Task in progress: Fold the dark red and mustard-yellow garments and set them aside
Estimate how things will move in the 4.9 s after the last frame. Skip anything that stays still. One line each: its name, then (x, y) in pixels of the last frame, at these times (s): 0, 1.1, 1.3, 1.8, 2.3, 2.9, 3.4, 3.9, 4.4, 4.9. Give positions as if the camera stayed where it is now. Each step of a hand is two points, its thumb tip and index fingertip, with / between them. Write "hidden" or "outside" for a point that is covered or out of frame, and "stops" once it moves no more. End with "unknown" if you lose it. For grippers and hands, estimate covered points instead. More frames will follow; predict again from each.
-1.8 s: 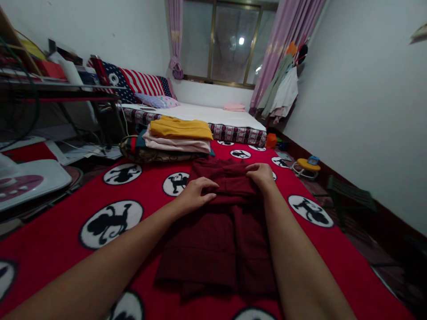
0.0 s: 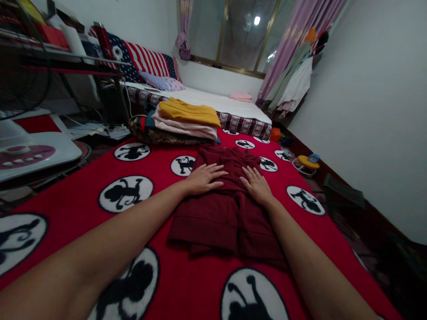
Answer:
dark red zip-up garment: (225, 203) (230, 204) (231, 203) (231, 219) (238, 177) (233, 174) (230, 178) (229, 176) (234, 178) (229, 177)
left hand: (223, 185)/(229, 174) (171, 213)/(197, 217) (175, 211)/(193, 218) unknown
right hand: (240, 178)/(242, 168) (266, 224)/(254, 211) (263, 228)/(252, 212) (291, 258)/(271, 244) (267, 175)/(267, 171) (265, 174)/(269, 179) (267, 183)/(270, 189) (252, 169)/(261, 163) (245, 167)/(247, 154) (237, 169)/(241, 163)

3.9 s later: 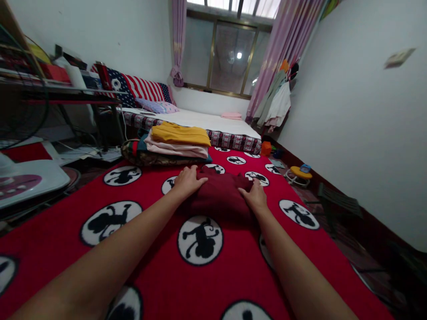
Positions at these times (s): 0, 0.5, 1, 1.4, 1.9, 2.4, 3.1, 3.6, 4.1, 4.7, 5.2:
dark red zip-up garment: (222, 195) (226, 196) (222, 195) (223, 194) (223, 195) (224, 195) (225, 193) (221, 193) (223, 196) (228, 178) (227, 177)
left hand: (206, 180)/(200, 172) (224, 183)/(226, 179) (224, 189)/(219, 180) (216, 179)/(209, 170) (215, 178)/(209, 171) (215, 178)/(208, 171) (211, 176)/(207, 171) (204, 174)/(196, 167) (205, 181)/(202, 178) (194, 174)/(203, 175) (207, 178)/(199, 168)
right hand: (243, 186)/(251, 179) (236, 184)/(238, 171) (229, 187)/(233, 180) (238, 182)/(245, 177) unknown

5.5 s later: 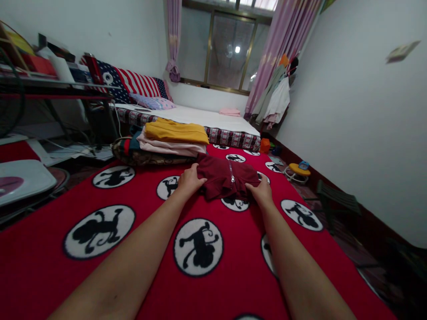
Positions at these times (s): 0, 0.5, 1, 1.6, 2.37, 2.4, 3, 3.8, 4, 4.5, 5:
dark red zip-up garment: (227, 177) (244, 189) (237, 201) (223, 194) (235, 183) (236, 182) (234, 193) (241, 198) (242, 197) (244, 199) (236, 194)
left hand: (206, 180)/(198, 166) (245, 208)/(254, 206) (224, 176)/(226, 154) (206, 166)/(202, 160) (209, 169)/(205, 170) (211, 171)/(206, 174) (214, 171)/(219, 164) (212, 188)/(198, 199) (211, 203)/(200, 209) (228, 187)/(230, 191) (226, 182)/(222, 173)
right hand: (246, 184)/(258, 174) (259, 181)/(259, 170) (254, 186)/(243, 177) (240, 169)/(247, 153) (261, 176)/(263, 162) (266, 173)/(271, 157) (258, 174)/(255, 170) (233, 181)/(229, 179) (233, 181)/(229, 179) (234, 181)/(230, 179) (251, 182)/(247, 179)

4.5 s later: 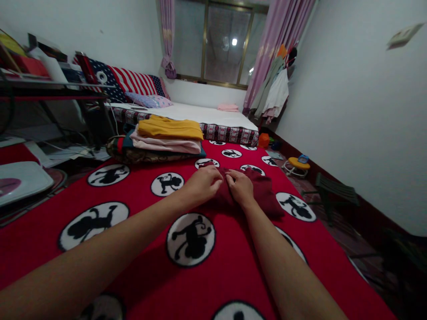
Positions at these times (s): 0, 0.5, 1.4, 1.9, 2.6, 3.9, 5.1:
dark red zip-up garment: (237, 192) (231, 188) (230, 187) (233, 190) (228, 180) hidden (244, 150)
left hand: (219, 181)/(222, 184) (220, 176)/(217, 168) (213, 179)/(205, 166) (216, 183)/(212, 168) (219, 174)/(217, 162) (206, 178)/(211, 177) (206, 177)/(211, 178)
right hand: (228, 175)/(224, 174) (245, 176)/(242, 174) (245, 175)/(252, 167) unknown

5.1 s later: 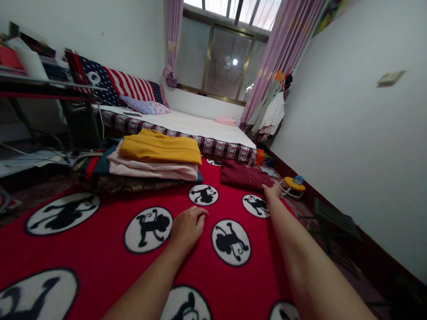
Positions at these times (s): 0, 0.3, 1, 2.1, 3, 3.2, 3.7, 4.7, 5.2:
mustard-yellow garment: (161, 147) (161, 147) (161, 147) (167, 148) (149, 262) (160, 262) (164, 287) (165, 277) (165, 277)
left hand: (203, 216)/(208, 216) (203, 216)/(208, 216) (203, 216)/(209, 216) (165, 153)/(159, 148) (155, 213)/(157, 190) (167, 237)/(172, 219) (165, 211)/(173, 206) unknown
right hand: (265, 184)/(273, 180) (271, 184)/(272, 181) (224, 191)/(231, 184) (217, 222)/(221, 212) (225, 218)/(221, 208) (221, 222)/(219, 207) (200, 238)/(198, 234) (202, 231)/(199, 228) (202, 231)/(200, 229)

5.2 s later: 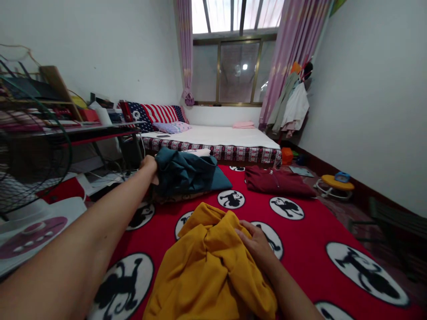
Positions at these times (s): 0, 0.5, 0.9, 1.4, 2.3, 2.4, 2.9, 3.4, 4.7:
mustard-yellow garment: (208, 265) (208, 265) (208, 265) (208, 265) (208, 265) (208, 265) (208, 265) (208, 271) (226, 255)
dark teal garment: hidden (197, 177) (193, 177) (199, 177) (201, 187) (200, 186) (197, 186) (197, 182) (198, 188)
right hand: (233, 229)/(231, 228) (234, 229)/(231, 228) (235, 229)/(232, 227) (234, 228)/(231, 229) (235, 228)/(230, 227) (235, 229)/(230, 226) (235, 234)/(232, 218) (225, 253)/(224, 217) (251, 221)/(252, 203)

